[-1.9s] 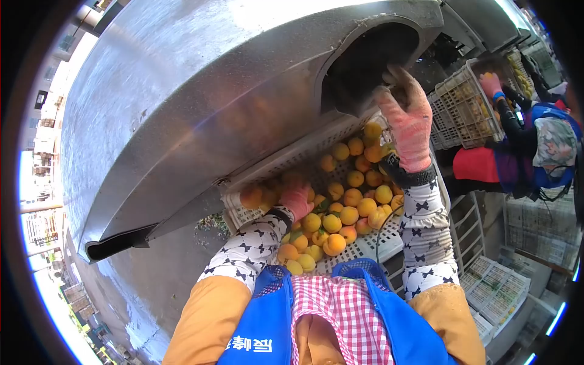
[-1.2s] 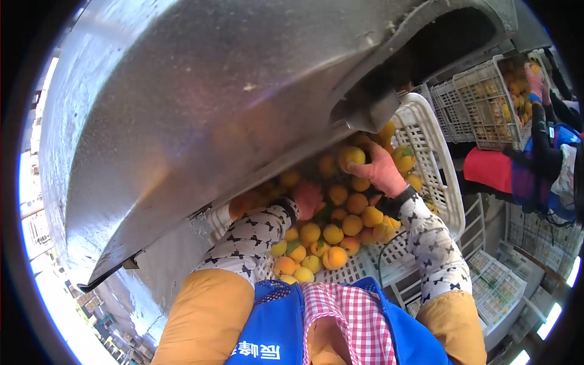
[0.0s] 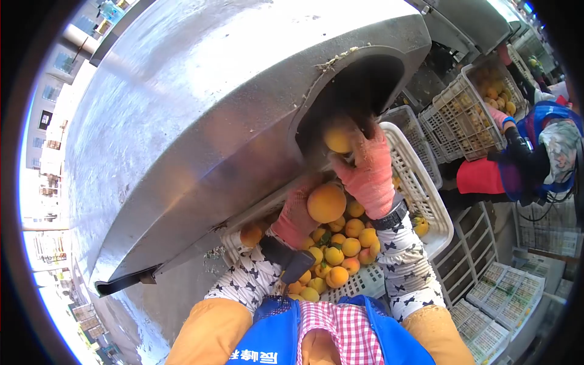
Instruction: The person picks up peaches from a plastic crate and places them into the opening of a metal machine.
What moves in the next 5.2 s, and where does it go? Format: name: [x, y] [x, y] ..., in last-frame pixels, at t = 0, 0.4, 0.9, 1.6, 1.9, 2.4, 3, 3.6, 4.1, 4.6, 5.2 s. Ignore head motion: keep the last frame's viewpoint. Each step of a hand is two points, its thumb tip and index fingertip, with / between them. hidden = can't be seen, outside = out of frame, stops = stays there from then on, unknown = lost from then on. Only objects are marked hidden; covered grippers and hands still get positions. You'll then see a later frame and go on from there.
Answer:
yellow peach: [339, 137] [325, 111] hidden hidden hidden hidden hidden hidden hidden hidden hidden
orange peach: [327, 203] [317, 211] [341, 194] [326, 101] hidden hidden hidden hidden hidden hidden hidden
yellow peach: hidden hidden hidden hidden [369, 190] [360, 189] [342, 141] hidden hidden hidden hidden
yellow peach: hidden hidden hidden hidden [337, 218] [334, 209] [298, 213] [284, 198] [294, 192] [297, 202] [325, 192]
yellow peach: hidden hidden hidden hidden hidden hidden [316, 215] [317, 203] [347, 192] [329, 129] hidden
left hand: [333, 203]/[334, 178] [325, 216]/[318, 195] [321, 188]/[337, 172] [327, 215]/[318, 198] [337, 223]/[342, 199] [335, 207]/[346, 205] [273, 222]/[307, 196] [249, 208]/[292, 180] [256, 201]/[295, 172] [272, 204]/[303, 186] [303, 204]/[320, 176]
right hand: [336, 152]/[342, 116] [324, 128]/[340, 94] [343, 218]/[351, 168] [331, 116]/[335, 88] [364, 193]/[362, 179] [357, 205]/[359, 166] [331, 149]/[353, 109] [323, 220]/[334, 175] [340, 211]/[352, 162] [319, 135]/[347, 101] [319, 212]/[351, 167]

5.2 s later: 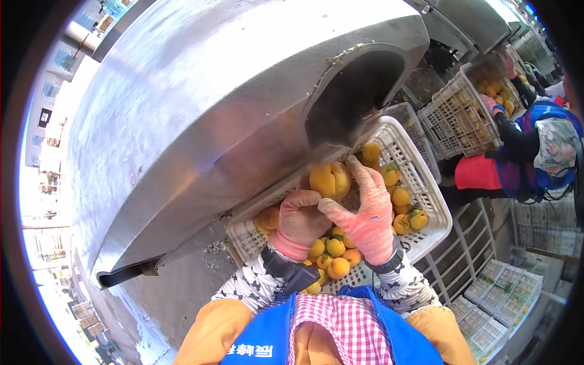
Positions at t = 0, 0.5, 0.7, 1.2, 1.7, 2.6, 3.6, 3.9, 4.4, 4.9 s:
yellow peach: [330, 180] [332, 98] hidden hidden hidden hidden hidden hidden hidden hidden
yellow peach: hidden hidden hidden hidden hidden hidden [358, 187] [346, 130] hidden hidden
yellow peach: hidden hidden hidden hidden hidden hidden [340, 202] [332, 202] [330, 189] [358, 180]
orange peach: hidden hidden hidden hidden hidden hidden [317, 191] [303, 195] [297, 184] [312, 171]
peach with green leaf: hidden hidden hidden hidden hidden [346, 256] [322, 230] [310, 232] [308, 225] [320, 217]
left hand: [309, 191]/[325, 165] [331, 219]/[323, 204] [327, 236]/[330, 213] [339, 237]/[334, 224] [353, 247]/[355, 230] [349, 259]/[349, 258] [290, 184]/[334, 187] [276, 187]/[321, 188] [263, 183]/[318, 176] [269, 164]/[326, 160]
right hand: [325, 199]/[355, 156] [324, 114]/[338, 79] [370, 140]/[382, 113] [386, 223]/[383, 211] [383, 197]/[369, 166] [357, 121]/[365, 105] [348, 211]/[366, 149] [332, 140]/[358, 101] [342, 195]/[349, 141] [357, 207]/[349, 151]

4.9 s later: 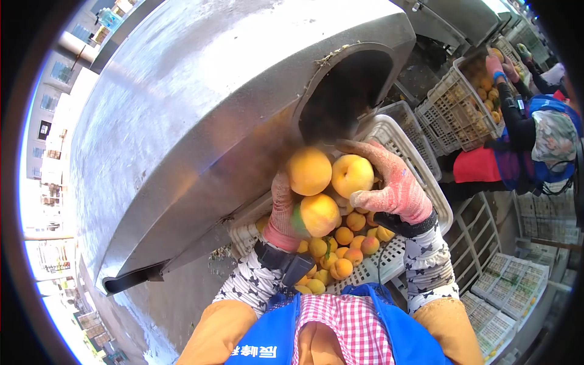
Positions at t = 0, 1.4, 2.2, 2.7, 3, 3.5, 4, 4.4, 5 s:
orange peach: [308, 171] [322, 99] hidden hidden hidden hidden hidden hidden hidden
peach with green leaf: [318, 214] [318, 213] [345, 164] [323, 86] hidden hidden hidden hidden hidden
yellow peach: hidden hidden hidden hidden [359, 195] [360, 187] [358, 166] [335, 128] hidden
orange peach: hidden hidden hidden [326, 184] [328, 183] [332, 180] [317, 180] [314, 177] [333, 170]
yellow peach: hidden hidden hidden [343, 204] [343, 204] [335, 205] [328, 220] [325, 215] [324, 213]
left hand: [267, 165]/[322, 160] [321, 195]/[323, 180] [334, 188]/[331, 163] [330, 195]/[324, 184] [344, 194]/[324, 181] [333, 178]/[339, 178] [299, 183]/[339, 174] [307, 179]/[326, 170] [320, 163]/[346, 153]
right hand: [353, 202]/[343, 148] [311, 118]/[329, 82] [335, 187]/[348, 136] [340, 108]/[350, 83] [356, 197]/[356, 185] [360, 201]/[361, 166] [361, 180]/[368, 129] [333, 139]/[344, 100] [336, 186]/[335, 142]

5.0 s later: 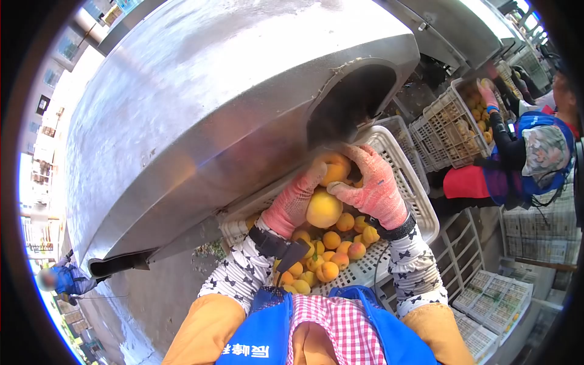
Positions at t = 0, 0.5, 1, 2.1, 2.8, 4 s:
yellow peach: [323, 208] [320, 193] [349, 145] hidden hidden hidden
left hand: [324, 161]/[346, 156] [332, 195]/[322, 171] [321, 180]/[334, 174] [329, 230]/[323, 213] [354, 228]/[357, 210] [265, 178]/[320, 173]
right hand: [334, 186]/[337, 144] [337, 170]/[353, 115] [340, 159]/[360, 124] [355, 204]/[363, 159] [327, 125]/[343, 91] [358, 161]/[372, 122]

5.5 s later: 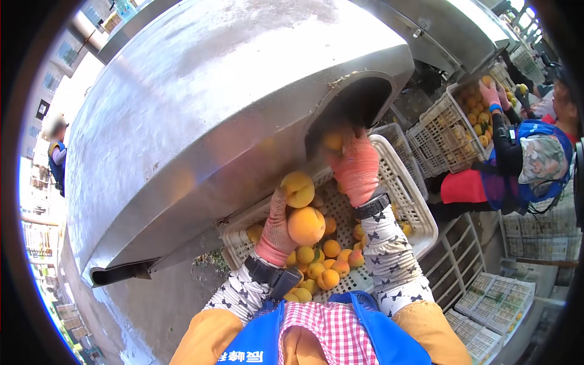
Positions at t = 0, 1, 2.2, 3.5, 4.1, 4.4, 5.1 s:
red-blushed peach: [306, 225] [314, 204] hidden hidden hidden hidden hidden
yellow peach: hidden hidden hidden [306, 200] [337, 179] [345, 144] hidden
orange peach: hidden hidden hidden [306, 229] [322, 220] [321, 200] [319, 178]
left hand: [274, 187]/[308, 186] [309, 192]/[321, 184] [330, 225]/[328, 223] [284, 191]/[319, 204] [327, 194]/[342, 170] [322, 168]/[337, 162] [301, 177]/[320, 164]
right hand: [319, 150]/[341, 118] [326, 165]/[348, 121] [359, 220]/[349, 210] [337, 177]/[342, 145] [335, 202]/[354, 159] [338, 158]/[358, 119] [319, 183]/[322, 156]

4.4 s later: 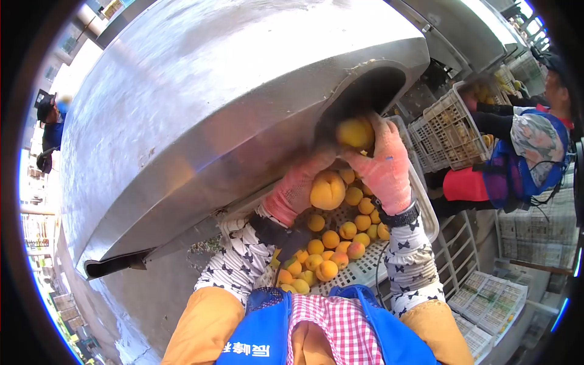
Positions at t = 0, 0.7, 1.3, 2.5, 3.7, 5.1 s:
orange peach: [328, 191] [326, 168] [340, 121] hidden hidden hidden
yellow peach: hidden hidden hidden [329, 204] [319, 189] hidden
left hand: [330, 158]/[345, 152] [306, 166]/[326, 153] [316, 202]/[305, 188] [296, 172]/[334, 169] [305, 184]/[322, 175] [334, 190]/[350, 194]
right hand: [347, 148]/[369, 109] [325, 173]/[329, 145] [330, 129]/[336, 101] [348, 170]/[372, 129] [339, 155]/[357, 114] [341, 213]/[348, 177]

